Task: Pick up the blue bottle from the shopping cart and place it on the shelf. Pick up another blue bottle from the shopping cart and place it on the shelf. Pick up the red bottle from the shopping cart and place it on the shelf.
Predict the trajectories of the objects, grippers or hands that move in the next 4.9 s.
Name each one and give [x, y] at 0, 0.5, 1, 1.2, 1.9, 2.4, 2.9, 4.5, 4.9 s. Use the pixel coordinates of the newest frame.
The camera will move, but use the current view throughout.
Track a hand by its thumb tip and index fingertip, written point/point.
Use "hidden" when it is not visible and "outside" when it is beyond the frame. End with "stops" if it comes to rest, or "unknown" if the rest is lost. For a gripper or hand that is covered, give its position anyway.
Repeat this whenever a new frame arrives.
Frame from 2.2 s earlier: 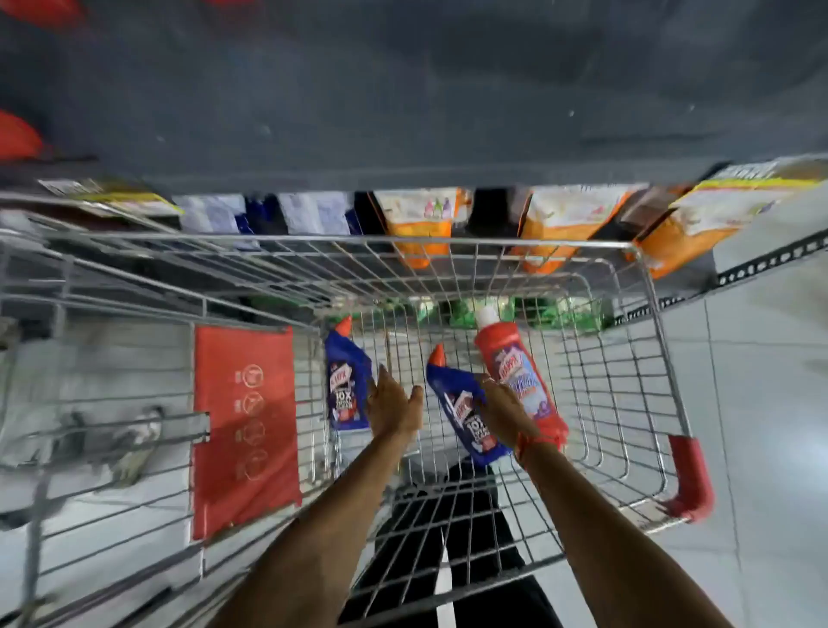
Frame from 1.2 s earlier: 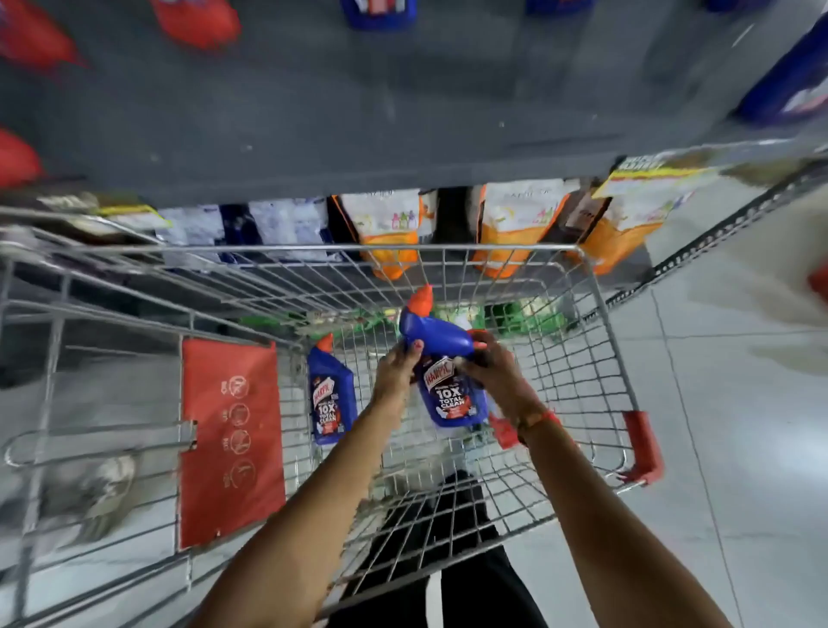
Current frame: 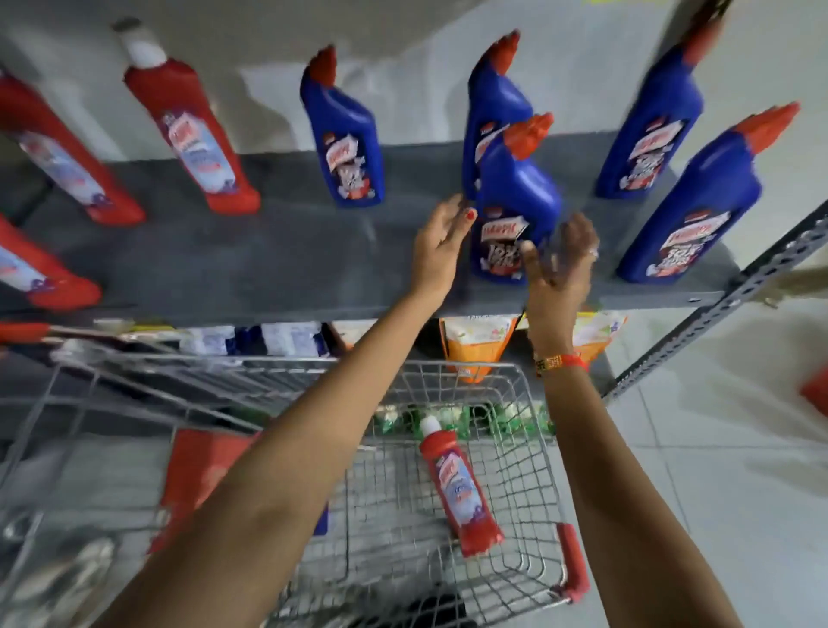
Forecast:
blue Harpic bottle: [322, 521] [322, 521] [306, 481] [311, 479] [321, 464] [316, 335] [331, 216] stops
red Harpic bottle: [458, 488] [458, 488] [458, 488] [458, 488] [458, 488] [458, 488] [458, 488] [414, 465] [329, 407]
left hand: [462, 220]/[459, 207] [281, 464]/[290, 478] [299, 459]/[295, 464] [312, 455]/[306, 455] [317, 440]/[318, 436] [312, 310]/[310, 290] [315, 194]/[316, 185] [408, 439]/[411, 441] [320, 402]/[319, 378]
right hand: [524, 254]/[565, 226] [398, 474]/[396, 460] [312, 522]/[333, 510] [300, 517]/[319, 507] [309, 501]/[337, 480] [310, 384]/[333, 352] [345, 267]/[366, 223] [409, 505]/[428, 474] [319, 447]/[325, 420]

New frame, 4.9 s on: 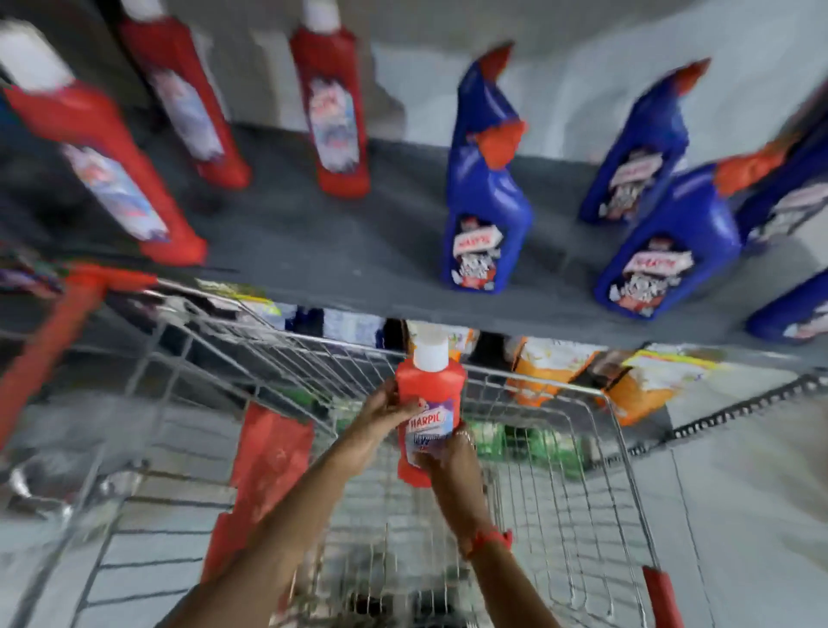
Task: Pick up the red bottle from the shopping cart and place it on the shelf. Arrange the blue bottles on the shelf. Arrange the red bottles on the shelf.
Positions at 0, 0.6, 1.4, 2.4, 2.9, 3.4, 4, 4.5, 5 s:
blue Harpic bottle: [675, 246] [675, 246] [675, 246] [689, 259] [692, 266] [683, 266] stops
blue Harpic bottle: [485, 220] [485, 220] [485, 220] [485, 220] [485, 220] [485, 220] [482, 229] [482, 232] [479, 236]
red Harpic bottle: [430, 417] [329, 191] stops
left hand: [427, 411]/[423, 385] [307, 179]/[304, 164] [299, 178]/[268, 159] [653, 255]/[643, 252] [665, 272]/[645, 264] [440, 270]/[443, 285] [460, 238]/[460, 236] [426, 251]/[417, 237] [276, 223]/[270, 206]
right hand: [412, 456]/[420, 429] [325, 241]/[349, 208] [387, 304]/[382, 289] [683, 298]/[696, 264] [688, 310]/[707, 275] [544, 330]/[548, 306] [486, 268]/[505, 244] [494, 299]/[518, 265] [361, 280]/[370, 242]

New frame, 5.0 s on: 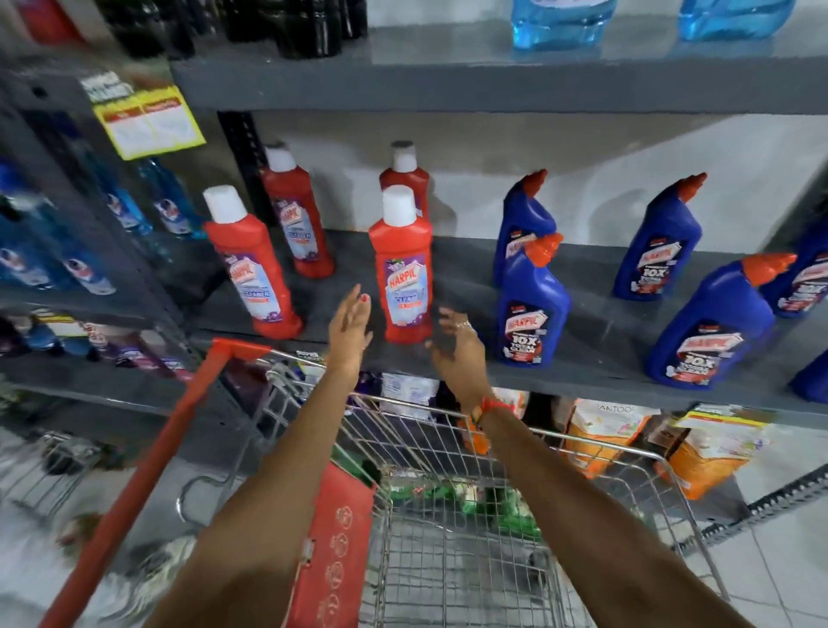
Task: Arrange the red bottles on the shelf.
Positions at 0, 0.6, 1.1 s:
red Harpic bottle: [404, 273] [396, 275] [387, 280]
left hand: [369, 303]/[361, 291] [371, 285]/[376, 283] [362, 292]/[367, 289]
right hand: [432, 347]/[439, 316] [397, 318]/[414, 300] [386, 323]/[404, 302]

